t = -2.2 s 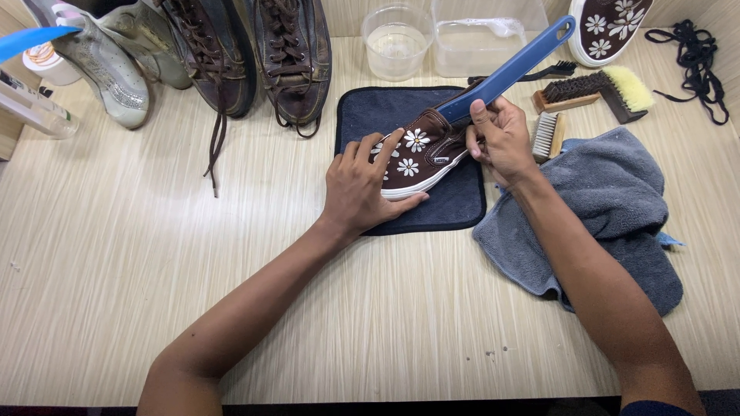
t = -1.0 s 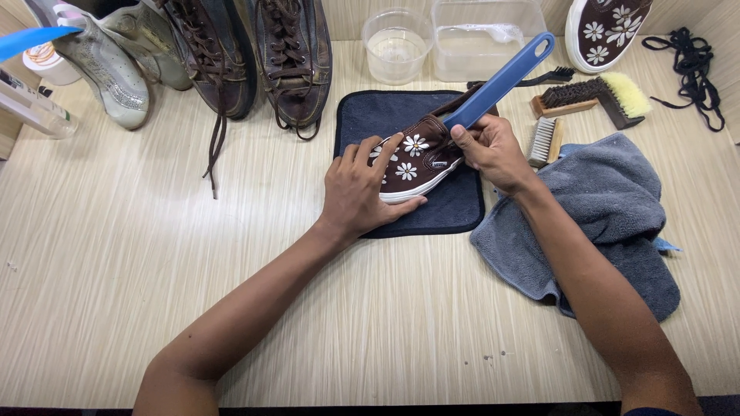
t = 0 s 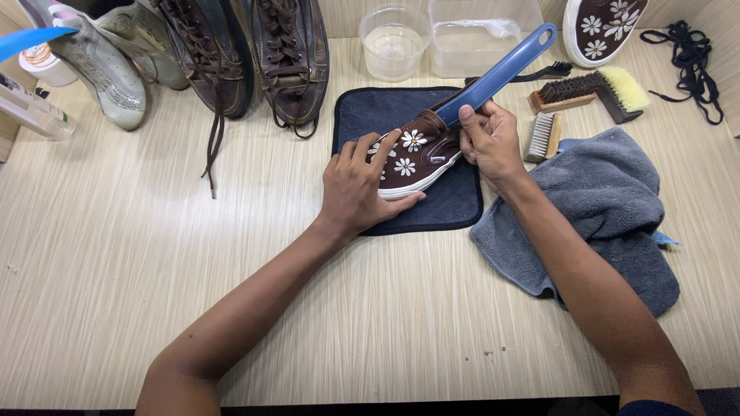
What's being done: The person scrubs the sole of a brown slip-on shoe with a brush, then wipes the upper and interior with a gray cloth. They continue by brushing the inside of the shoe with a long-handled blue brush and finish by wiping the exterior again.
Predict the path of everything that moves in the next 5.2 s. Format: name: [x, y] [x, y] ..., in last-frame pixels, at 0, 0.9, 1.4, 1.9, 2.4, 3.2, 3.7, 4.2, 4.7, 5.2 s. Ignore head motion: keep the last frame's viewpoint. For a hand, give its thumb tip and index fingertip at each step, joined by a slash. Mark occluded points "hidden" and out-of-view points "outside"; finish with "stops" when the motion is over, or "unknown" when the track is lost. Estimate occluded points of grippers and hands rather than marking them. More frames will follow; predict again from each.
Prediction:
long-handled blue brush: [494, 79] [497, 85] [493, 80] [504, 78] [531, 76] [512, 88] [521, 81] [499, 82] [511, 92] [508, 100]
right hand: [460, 108]/[454, 112] [453, 120]/[448, 123] [462, 111]/[459, 105] [470, 96]/[478, 92] [508, 70]/[530, 71] [532, 67]/[571, 39] [553, 57]/[590, 31] [522, 79]/[543, 36] [528, 92]/[515, 75] [538, 83]/[516, 79]

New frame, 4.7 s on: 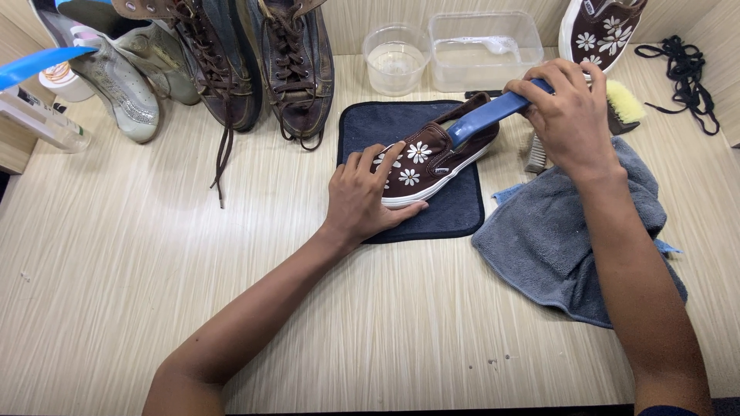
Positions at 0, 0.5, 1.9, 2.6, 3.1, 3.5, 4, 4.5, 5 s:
long-handled blue brush: [510, 104] [508, 111] [504, 129] [509, 128] [509, 131] [510, 130] [514, 132] [512, 131] [514, 123]
right hand: [526, 104]/[514, 87] [536, 95]/[514, 92] [517, 119]/[509, 113] [522, 124]/[522, 115] [523, 128]/[525, 115] [529, 123]/[531, 112] [496, 141]/[523, 122] [481, 143]/[519, 121] [490, 131]/[519, 117]

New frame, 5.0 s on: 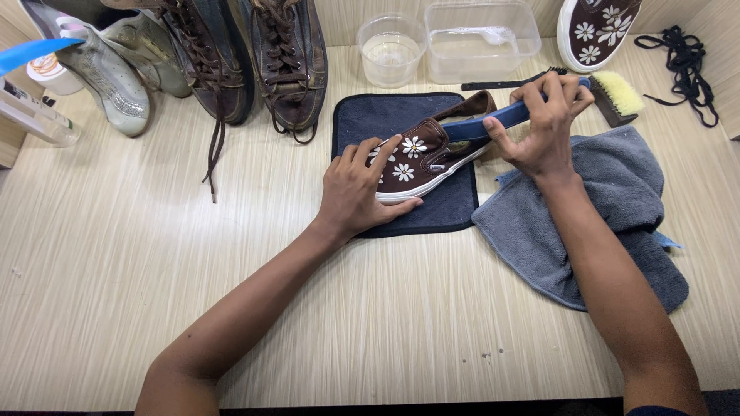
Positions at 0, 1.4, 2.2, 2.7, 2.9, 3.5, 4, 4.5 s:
long-handled blue brush: [508, 116] [500, 122] [497, 121] [499, 112] [491, 115] [510, 98] [501, 119] [529, 117]
right hand: [483, 124]/[513, 110] [470, 134]/[500, 117] [468, 127]/[496, 118] [458, 125]/[479, 114] [450, 125]/[473, 114] [475, 108]/[493, 98] [464, 132]/[482, 118] [479, 130]/[497, 126]

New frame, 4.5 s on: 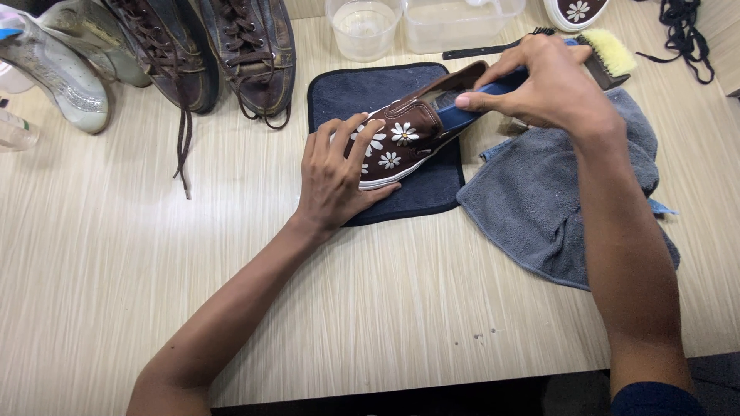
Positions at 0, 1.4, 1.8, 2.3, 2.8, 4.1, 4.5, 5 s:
brown slip-on shoe with white daisies: [416, 136] [407, 135] [398, 132] [389, 129] [383, 128] [409, 119] [404, 126] [404, 132]
long-handled blue brush: [503, 86] [494, 88] [566, 52] [545, 80] stops
small black detailing brush: [488, 50] [488, 50] [488, 50] [488, 50] [464, 74] outside [401, 84] [384, 79]
dark navy square mat: [386, 143] [378, 148] [373, 144] [368, 143] [363, 143] [370, 141] [370, 141] [363, 142]
left hand: [401, 181]/[376, 123] [384, 187]/[366, 103] [359, 180]/[358, 109] [340, 156]/[346, 94] [338, 157]/[335, 83] [340, 123]/[317, 85] [334, 133]/[334, 95] [367, 164]/[340, 102]
right hand: [456, 103]/[477, 96] [495, 77]/[517, 68] [603, 14]/[619, 46] [476, 62]/[461, 43] [460, 96]/[463, 80] [539, 1]/[549, 9] [437, 111]/[428, 109] [423, 104]/[425, 106]

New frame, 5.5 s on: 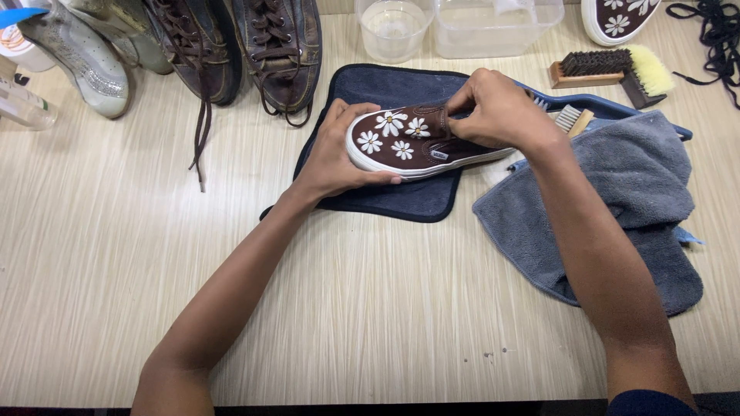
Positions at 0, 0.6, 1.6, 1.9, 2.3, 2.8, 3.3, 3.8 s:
brown slip-on shoe with white daisies: [431, 140] [433, 140] [435, 143] [441, 137] [440, 137] [448, 133] [441, 132] [452, 128]
small black detailing brush: [460, 112] [467, 108] [466, 109] [475, 103] [473, 103] [470, 102] [468, 102] [510, 61]
dark navy square mat: [387, 144] [386, 144] [395, 146] [399, 143] stops
left hand: [395, 183]/[378, 108] [395, 191]/[381, 110] [422, 203]/[387, 128] [420, 197]/[428, 100] [418, 154]/[429, 112] [421, 147]/[433, 95] [421, 120]/[433, 92] [449, 111]/[467, 87]
right hand: [458, 118]/[450, 122] [448, 119]/[447, 110] [453, 115]/[451, 122] [457, 107]/[451, 110] [464, 106]/[450, 117] [466, 107]/[461, 109] [457, 110]/[472, 114] [479, 58]/[485, 44]

